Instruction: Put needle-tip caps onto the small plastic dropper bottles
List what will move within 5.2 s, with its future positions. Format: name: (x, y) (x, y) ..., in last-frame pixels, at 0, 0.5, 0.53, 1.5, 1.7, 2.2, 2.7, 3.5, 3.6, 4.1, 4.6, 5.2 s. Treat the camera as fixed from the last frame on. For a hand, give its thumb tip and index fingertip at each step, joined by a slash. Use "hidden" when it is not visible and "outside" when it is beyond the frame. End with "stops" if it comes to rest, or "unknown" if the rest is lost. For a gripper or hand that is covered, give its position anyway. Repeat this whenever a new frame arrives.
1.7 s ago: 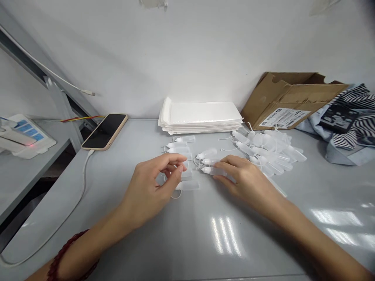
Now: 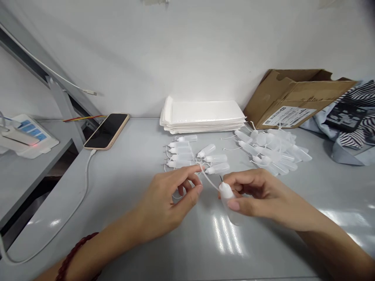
small translucent dropper bottle: (230, 203) (231, 211) (231, 211) (233, 217) (233, 217) (232, 217) (229, 217) (228, 204) (230, 200) (231, 203) (231, 207) (241, 180)
left hand: (198, 187)/(207, 171) (195, 171)/(201, 179) (195, 171)/(201, 181) (205, 186)/(204, 202) (205, 187)/(204, 201) (202, 191)/(201, 206) (202, 194)/(200, 209) (203, 193)/(205, 206) (203, 192)/(209, 202) (202, 194)/(205, 204) (202, 198)/(203, 210) (196, 183)/(198, 192)
right hand: (226, 206)/(235, 211) (222, 204)/(241, 214) (222, 204)/(240, 214) (222, 213)/(235, 223) (222, 213)/(233, 223) (219, 213)/(238, 219) (218, 215)/(226, 223) (222, 206)/(238, 212) (222, 201)/(241, 208) (222, 201)/(243, 210) (219, 204)/(243, 211) (228, 180)/(234, 185)

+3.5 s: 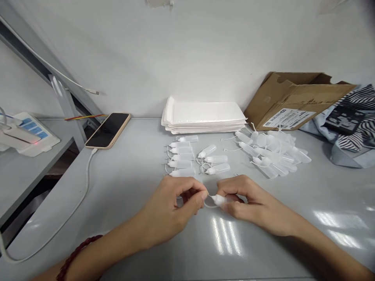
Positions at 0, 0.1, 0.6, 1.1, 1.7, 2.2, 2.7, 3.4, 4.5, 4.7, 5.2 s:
small translucent dropper bottle: (219, 169) (219, 169) (219, 169) (219, 169) (219, 169) (216, 166) (217, 157) stops
small translucent dropper bottle: (229, 204) (231, 199) (232, 203) (232, 207) (241, 180) (225, 177) (220, 163) stops
small translucent dropper bottle: hidden hidden hidden hidden hidden hidden hidden (245, 183) (224, 181) stops
small translucent dropper bottle: (207, 151) (207, 151) (207, 151) (207, 151) (207, 151) (207, 151) (201, 146) stops
small translucent dropper bottle: (217, 159) (217, 159) (217, 159) (217, 159) (217, 159) (217, 159) (213, 150) stops
left hand: (204, 193)/(206, 205) (204, 192)/(210, 202) (203, 194)/(206, 204) (203, 197)/(204, 210) (197, 183)/(199, 192) (195, 180)/(197, 190) (195, 181)/(199, 189) (195, 180)/(198, 188) (197, 183)/(202, 185) stops
right hand: (223, 206)/(239, 211) (223, 201)/(241, 208) (223, 201)/(243, 210) (220, 204)/(243, 211) (229, 180)/(235, 185) (220, 179)/(219, 177) (224, 174)/(215, 177) (239, 189)/(243, 187) (220, 184)/(212, 178) stops

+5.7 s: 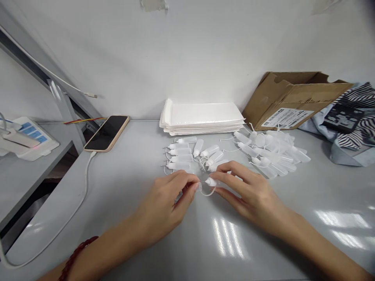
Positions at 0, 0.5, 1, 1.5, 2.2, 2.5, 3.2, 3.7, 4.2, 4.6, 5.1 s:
small translucent dropper bottle: (221, 183) (222, 184) (221, 186) (221, 188) (223, 186) (222, 188) (220, 189) (220, 190) (223, 184) (218, 177) (214, 182)
left hand: (194, 186)/(200, 189) (194, 186)/(200, 188) (194, 189)/(199, 190) (195, 192)/(202, 192) (194, 188)/(202, 185) (195, 190)/(201, 192) (196, 192)/(203, 196) (196, 193)/(204, 198) (196, 186)/(201, 185) (194, 183)/(198, 181) (192, 183)/(198, 181)
right hand: (218, 186)/(211, 180) (218, 187)/(211, 180) (219, 186)/(210, 181) (221, 187)/(208, 185) (221, 185)/(208, 181) (221, 186)/(208, 184) (221, 190)/(207, 187) (221, 192)/(206, 188) (224, 183)/(211, 182) (222, 180)/(213, 175) (254, 163)/(256, 158)

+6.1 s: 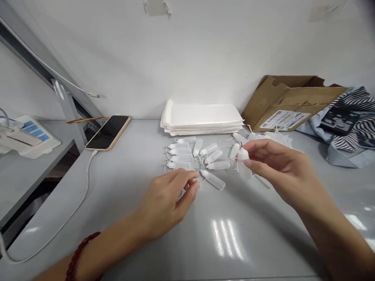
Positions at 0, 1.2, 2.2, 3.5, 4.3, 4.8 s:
small translucent dropper bottle: (244, 164) (238, 176) (230, 186) (230, 187) (229, 189) (228, 189)
left hand: (194, 183)/(200, 181) (196, 185)/(201, 188) (197, 187)/(203, 189) (203, 183)/(207, 190) (203, 189)/(206, 195) (201, 189)/(205, 194)
right hand: (244, 159)/(241, 153) (230, 168)/(225, 169) (221, 182)/(218, 178) (221, 183)/(218, 180) (219, 185)/(217, 183) (218, 186)/(215, 184)

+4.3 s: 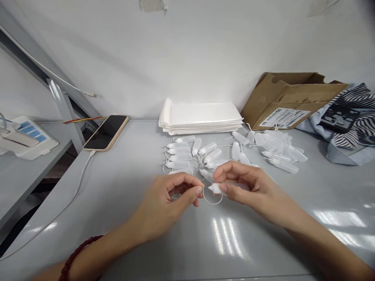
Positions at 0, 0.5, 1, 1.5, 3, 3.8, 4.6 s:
small translucent dropper bottle: (227, 189) (226, 189) (226, 191) (231, 201) (228, 198) (215, 170) (215, 170)
left hand: (201, 189)/(204, 195) (199, 189)/(204, 194) (200, 190)/(204, 200) (206, 208)/(214, 214) (199, 201)/(204, 208) (188, 176)/(189, 162) (189, 180)/(192, 167)
right hand: (217, 185)/(216, 183) (216, 186)/(213, 184) (217, 187)/(215, 189) (216, 191)/(215, 194) (207, 195)/(211, 199) (234, 155)/(230, 152) (240, 152)/(241, 154)

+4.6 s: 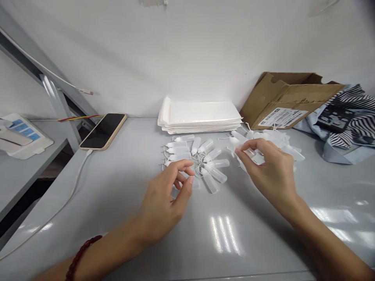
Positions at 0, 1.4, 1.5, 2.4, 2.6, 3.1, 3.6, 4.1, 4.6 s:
small translucent dropper bottle: (243, 149) (221, 168) (220, 169) (219, 173) (218, 174) (219, 175) (220, 180) stops
left hand: (189, 180)/(193, 167) (189, 178)/(199, 173) (190, 180)/(199, 175) (191, 178)/(198, 174) (191, 179)/(200, 176) (192, 180)/(197, 178) (194, 183)/(203, 184) (196, 184)/(203, 184) (194, 181)/(199, 183)
right hand: (240, 151)/(241, 153) (224, 172)/(219, 168) (224, 174)/(218, 170) (224, 175)/(216, 172) (224, 177)/(216, 176) (225, 178)/(214, 177) (227, 180)/(216, 180) (223, 182)/(214, 183) (224, 181)/(217, 179)

